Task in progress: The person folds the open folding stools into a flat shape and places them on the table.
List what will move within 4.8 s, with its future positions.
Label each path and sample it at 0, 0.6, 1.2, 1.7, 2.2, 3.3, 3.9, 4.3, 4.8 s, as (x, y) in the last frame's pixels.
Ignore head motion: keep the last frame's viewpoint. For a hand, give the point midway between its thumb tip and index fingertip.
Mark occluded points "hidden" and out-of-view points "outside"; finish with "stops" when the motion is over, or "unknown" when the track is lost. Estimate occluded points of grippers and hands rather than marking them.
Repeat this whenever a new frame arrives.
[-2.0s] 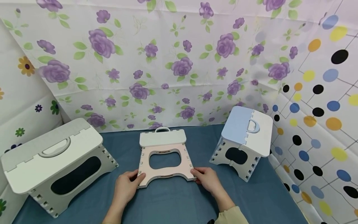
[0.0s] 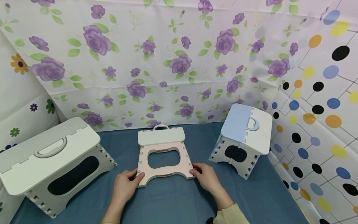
large gray and white folding stool: (58, 166) (58, 166) (58, 166) (58, 166) (58, 166) (57, 165) (62, 165) (67, 163) (73, 161)
left hand: (139, 169) (138, 169) (109, 176) unknown
right hand: (189, 166) (189, 166) (188, 166) (189, 166) (189, 166) (189, 167) (189, 167) (189, 165) (181, 156)

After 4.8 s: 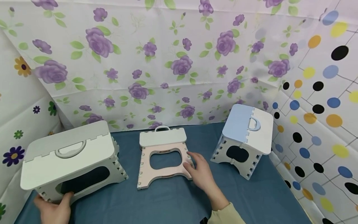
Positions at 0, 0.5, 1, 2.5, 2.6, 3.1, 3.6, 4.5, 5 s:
large gray and white folding stool: (75, 162) (81, 159) (86, 155) stops
left hand: (57, 189) (63, 183) (69, 175) (74, 175) stops
right hand: (183, 157) (156, 162) (138, 167) (122, 169) stops

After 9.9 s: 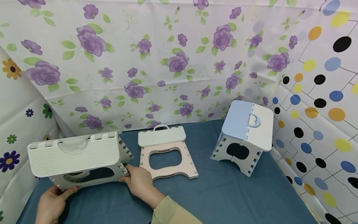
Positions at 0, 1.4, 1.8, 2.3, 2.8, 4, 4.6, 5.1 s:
large gray and white folding stool: (81, 159) (78, 163) (78, 163) (78, 163) (77, 164) (81, 160) (94, 158) (99, 164)
left hand: (76, 181) (75, 180) (71, 179) (75, 178) (74, 178) (72, 183) (63, 183) (64, 185)
right hand: (121, 174) (121, 175) (124, 167) (125, 169) (124, 171) (125, 171) (122, 173) (124, 178)

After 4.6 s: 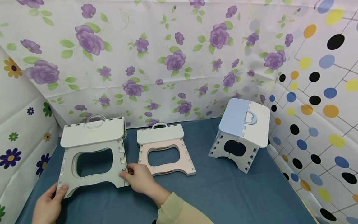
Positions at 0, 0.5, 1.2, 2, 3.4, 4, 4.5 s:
large gray and white folding stool: (93, 156) (99, 162) stops
left hand: (64, 180) (64, 182) (63, 179) (65, 181) (69, 184) (64, 179) (72, 171)
right hand: (121, 170) (123, 174) (123, 174) (120, 175) (122, 176) (152, 161) (204, 149)

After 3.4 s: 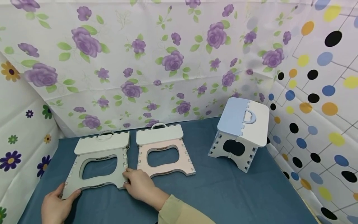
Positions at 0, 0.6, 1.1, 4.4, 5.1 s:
left hand: (70, 186) (64, 181) (72, 173) (109, 174) (119, 172)
right hand: (122, 177) (151, 161) (202, 149) (260, 126) (262, 131)

